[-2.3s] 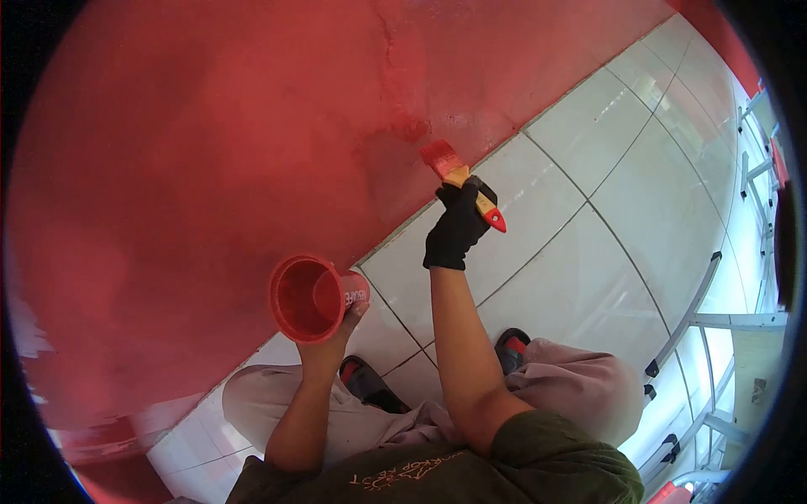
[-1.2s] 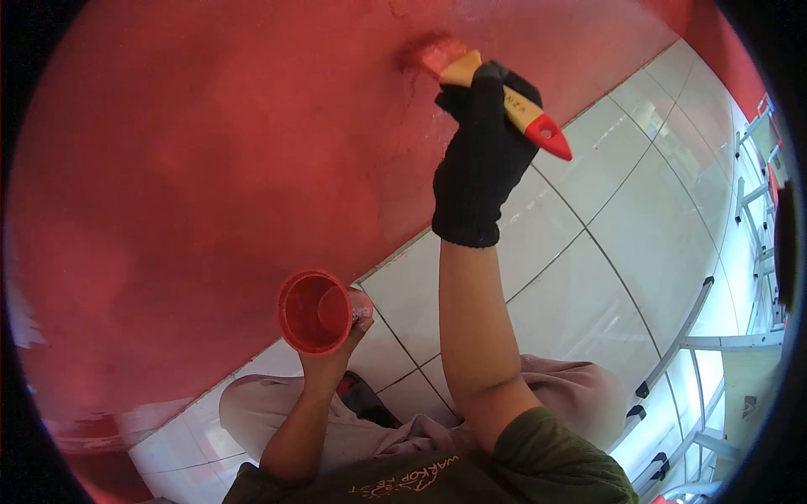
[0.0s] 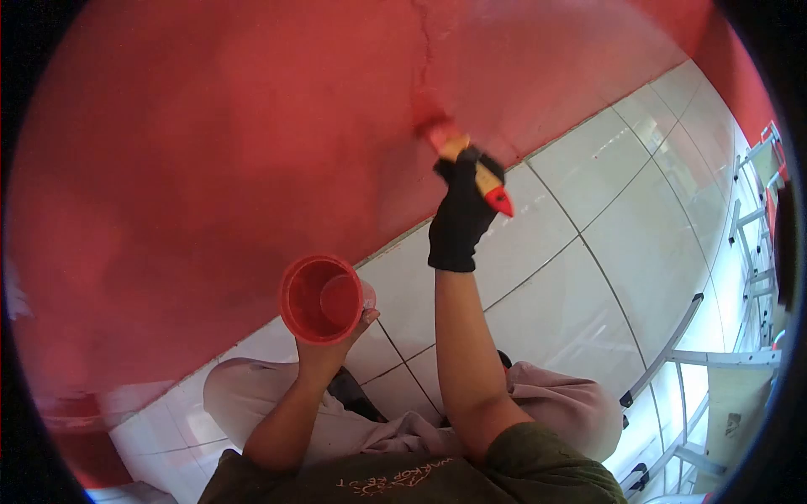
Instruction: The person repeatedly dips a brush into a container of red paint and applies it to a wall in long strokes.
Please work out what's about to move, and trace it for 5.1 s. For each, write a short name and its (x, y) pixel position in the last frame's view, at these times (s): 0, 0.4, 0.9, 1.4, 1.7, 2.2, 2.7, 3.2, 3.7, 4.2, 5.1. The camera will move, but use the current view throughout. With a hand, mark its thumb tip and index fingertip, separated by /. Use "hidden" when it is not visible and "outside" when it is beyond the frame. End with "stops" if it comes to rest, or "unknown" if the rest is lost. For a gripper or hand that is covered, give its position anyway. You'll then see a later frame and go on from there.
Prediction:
wooden paintbrush with red tip: (468, 161) (455, 196) (487, 89) (469, 153) (493, 103) (455, 215) (444, 193) (459, 89) (446, 169) (452, 213) (480, 103)
red plastic paint cup: (327, 300) (327, 301) (321, 303) (320, 302) (321, 303) (314, 305) stops
left hand: (384, 317)/(348, 277) (375, 322)/(328, 278) (367, 322)/(319, 278) (368, 322)/(317, 276) (368, 326)/(318, 279) (362, 328)/(307, 278) (358, 326)/(297, 277) (359, 328)/(301, 278) (360, 325)/(305, 280) (365, 329)/(317, 286) (358, 322)/(323, 288)
right hand: (471, 155)/(472, 153) (465, 186)/(465, 189) (490, 67)/(488, 72) (477, 151)/(475, 147) (475, 107)/(493, 114) (462, 209)/(462, 208) (455, 184)/(456, 185) (460, 77)/(465, 78) (439, 165)/(450, 163) (458, 210)/(458, 206) (498, 99)/(491, 93)

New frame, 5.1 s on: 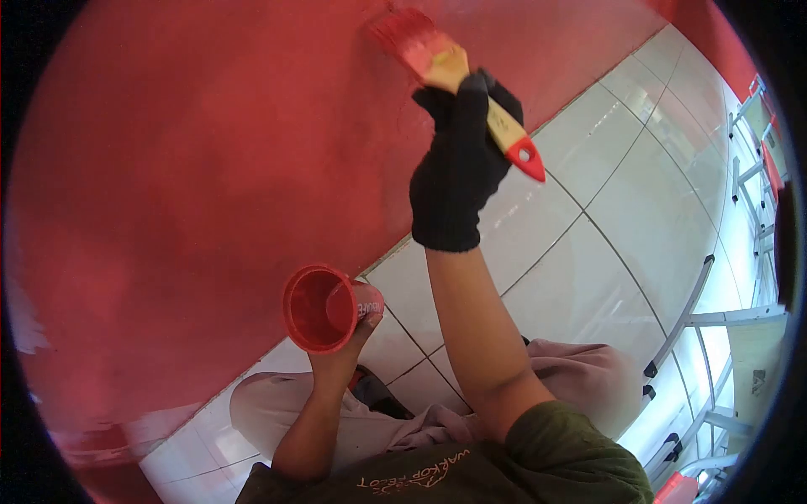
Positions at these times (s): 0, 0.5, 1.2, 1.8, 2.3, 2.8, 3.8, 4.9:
wooden paintbrush with red tip: (464, 91) (454, 186) (450, 163) (474, 105) (468, 179) (480, 147) (491, 201) (553, 140)
red plastic paint cup: (329, 307) (330, 309) (332, 305) (345, 298) (359, 290) (345, 295) (345, 289) (382, 269)
left hand: (376, 316)/(339, 287) (379, 318)/(339, 286) (378, 313)/(342, 284) (379, 305)/(350, 276) (403, 299)/(370, 267) (389, 302)/(354, 272) (382, 303)/(332, 271) (429, 284)/(383, 243)
right hand: (480, 84)/(474, 81) (465, 180)/(461, 179) (459, 160)/(455, 158) (473, 97)/(472, 97) (472, 173)/(470, 175) (492, 149)/(488, 144) (489, 196)/(487, 198) (566, 127)/(557, 130)

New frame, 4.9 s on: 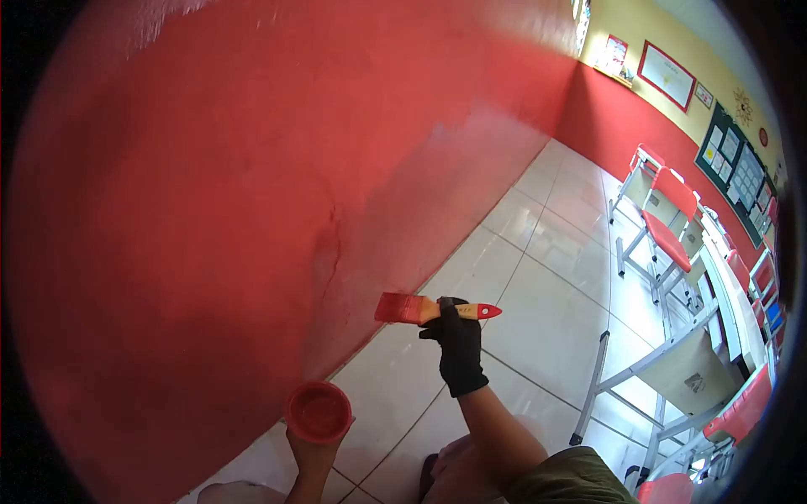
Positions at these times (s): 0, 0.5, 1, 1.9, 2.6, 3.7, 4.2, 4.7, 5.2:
wooden paintbrush with red tip: (438, 310) (443, 306) (477, 280) (574, 240) (584, 106) (533, 113) (530, 116) (544, 108) (542, 127)
red plastic paint cup: (318, 413) (324, 409) (374, 371) (510, 236) (531, 168) (518, 153) (516, 159) (512, 153) (504, 155)
left hand: (356, 422)/(316, 394) (353, 415)/(327, 395) (407, 389)/(381, 355) (526, 251)/(501, 221) (554, 182)/(522, 155) (541, 169)/(505, 142) (536, 177)/(500, 146) (533, 168)/(498, 143) (528, 171)/(494, 145)
right hand: (446, 301)/(440, 301) (455, 296)/(444, 300) (487, 274)/(476, 276) (582, 236)/(576, 239) (581, 107)/(576, 103) (530, 114)/(527, 117) (527, 116)/(525, 119) (542, 98)/(536, 104) (547, 112)/(538, 127)

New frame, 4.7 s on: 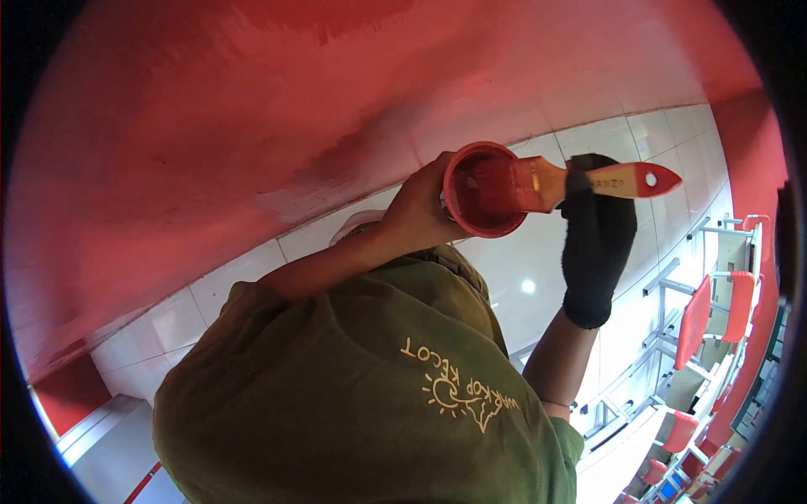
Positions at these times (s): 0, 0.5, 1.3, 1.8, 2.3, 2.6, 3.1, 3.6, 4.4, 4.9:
wooden paintbrush with red tip: (570, 184) (563, 189) (512, 180) (497, 139) (513, 116) (561, 123) (504, 160) (530, 107) (477, 174) (497, 171)
red plastic paint cup: (484, 190) (472, 186) (393, 190) (375, 195) (383, 195) (386, 195) (376, 199) (390, 199) (381, 205) hidden
left hand: (490, 230)/(480, 162) (482, 228)/(472, 162) (413, 208)/(415, 191) (403, 222)/(390, 174) (411, 229)/(399, 174) (416, 228)/(403, 176) (398, 231)/(395, 191) (410, 233)/(394, 177) (399, 233)/(398, 187) unknown
right hand: (580, 171)/(575, 161) (591, 178)/(568, 176) (522, 189)/(518, 175) (484, 138)/(500, 121) (508, 127)/(509, 109) (559, 143)/(557, 121) (500, 164)/(499, 157) (535, 122)/(527, 109) (480, 177)/(475, 169) (495, 174)/(494, 165)

